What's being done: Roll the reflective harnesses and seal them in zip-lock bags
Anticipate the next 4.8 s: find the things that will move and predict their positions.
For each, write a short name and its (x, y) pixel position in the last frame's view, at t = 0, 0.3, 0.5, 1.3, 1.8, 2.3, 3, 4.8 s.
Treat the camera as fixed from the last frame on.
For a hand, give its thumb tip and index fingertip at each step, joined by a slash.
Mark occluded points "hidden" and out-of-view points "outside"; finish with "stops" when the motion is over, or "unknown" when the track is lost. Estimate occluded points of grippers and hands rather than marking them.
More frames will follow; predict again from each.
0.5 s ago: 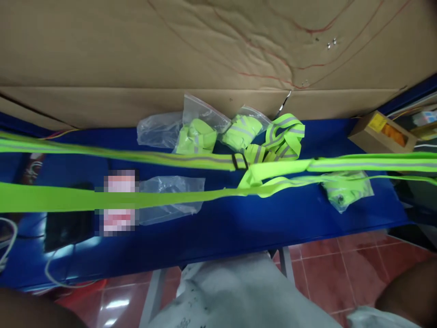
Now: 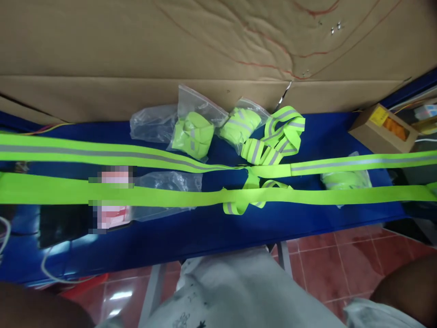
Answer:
neon yellow reflective harness with black buckle: hidden hidden (246, 191) (248, 190) (251, 173) (257, 180) (256, 177) (235, 157)

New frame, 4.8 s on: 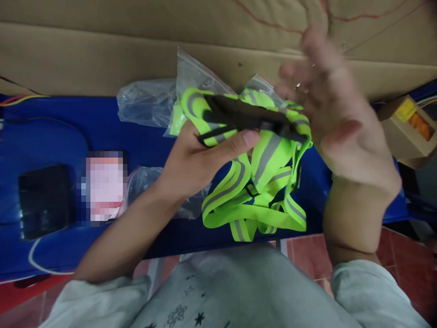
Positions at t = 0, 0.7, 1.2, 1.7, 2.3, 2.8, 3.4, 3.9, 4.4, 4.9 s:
neon yellow reflective harness with black buckle: (256, 155) (245, 156) (256, 147) (261, 166) (255, 162) (248, 166) (256, 161) (268, 154) (271, 169) (251, 166)
left hand: (258, 137)/(257, 127) (260, 133)/(246, 120) (272, 149)/(263, 127) (272, 169)/(272, 155) (266, 172)/(262, 171) (258, 179)/(253, 185) (284, 189)/(282, 170) (282, 190)/(286, 185) (268, 199)/(283, 207) (271, 185)/(267, 180)
right hand: (302, 152)/(266, 77) (255, 143)/(244, 121) (258, 121)/(253, 127) unknown

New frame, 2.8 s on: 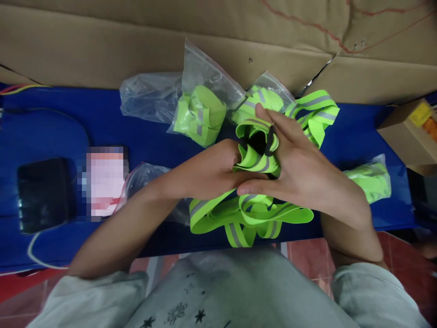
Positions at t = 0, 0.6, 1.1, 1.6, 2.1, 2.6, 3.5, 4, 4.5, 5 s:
neon yellow reflective harness with black buckle: (256, 169) (265, 164) (278, 157) (281, 173) (259, 169) (304, 158) (262, 163) (271, 160) (251, 167) (260, 157)
left hand: (266, 182)/(260, 188) (294, 195)/(291, 174) (290, 194)/(294, 190) (276, 204)/(292, 214) (280, 189)/(275, 184) (281, 206)/(277, 206) (276, 194)/(277, 194) (270, 204)/(280, 199) (272, 201)/(264, 186) (286, 189)/(279, 176)
right hand: (241, 193)/(246, 116) (251, 153)/(255, 143) (273, 154)/(261, 118) (278, 138)/(267, 155) (247, 171)/(244, 128) (322, 137)/(300, 149) (250, 163)/(252, 133) (276, 147)/(270, 159) (238, 188)/(233, 132) (243, 151)/(244, 110)

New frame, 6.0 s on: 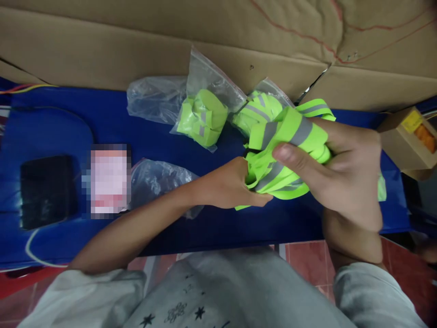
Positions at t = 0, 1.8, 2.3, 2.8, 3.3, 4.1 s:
neon yellow reflective harness with black buckle: (287, 155) (298, 173) (264, 201) (271, 195) (265, 201) (249, 199)
clear zip-lock bag: (163, 182) (163, 182) (163, 182) (163, 182) (194, 224) (195, 194)
left hand: (273, 205)/(269, 195) (277, 195)/(274, 162) (264, 225)/(250, 181) (133, 198)/(120, 175) (241, 228)/(229, 206) (232, 215)/(242, 182)
right hand: (271, 156)/(284, 163) (294, 182)/(296, 165) (257, 222)/(253, 181) (258, 208)/(255, 189) (269, 223)/(251, 192) (237, 202)/(237, 196)

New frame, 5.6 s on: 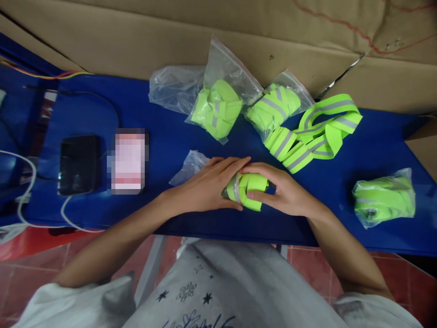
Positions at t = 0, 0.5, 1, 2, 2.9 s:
neon yellow reflective harness with black buckle: (247, 190) (246, 177) (214, 182) (229, 186) (231, 194)
clear zip-lock bag: (205, 175) (212, 170) (220, 182) (231, 177) (233, 185)
left hand: (242, 209)/(251, 159) (251, 195)/(264, 154) (266, 196)/(288, 165) (226, 145)/(237, 152) (235, 153)/(242, 159)
right hand: (246, 197)/(240, 174) (244, 176)/(261, 162) (248, 219)/(241, 201) (263, 168)/(265, 161) (259, 172)/(262, 175)

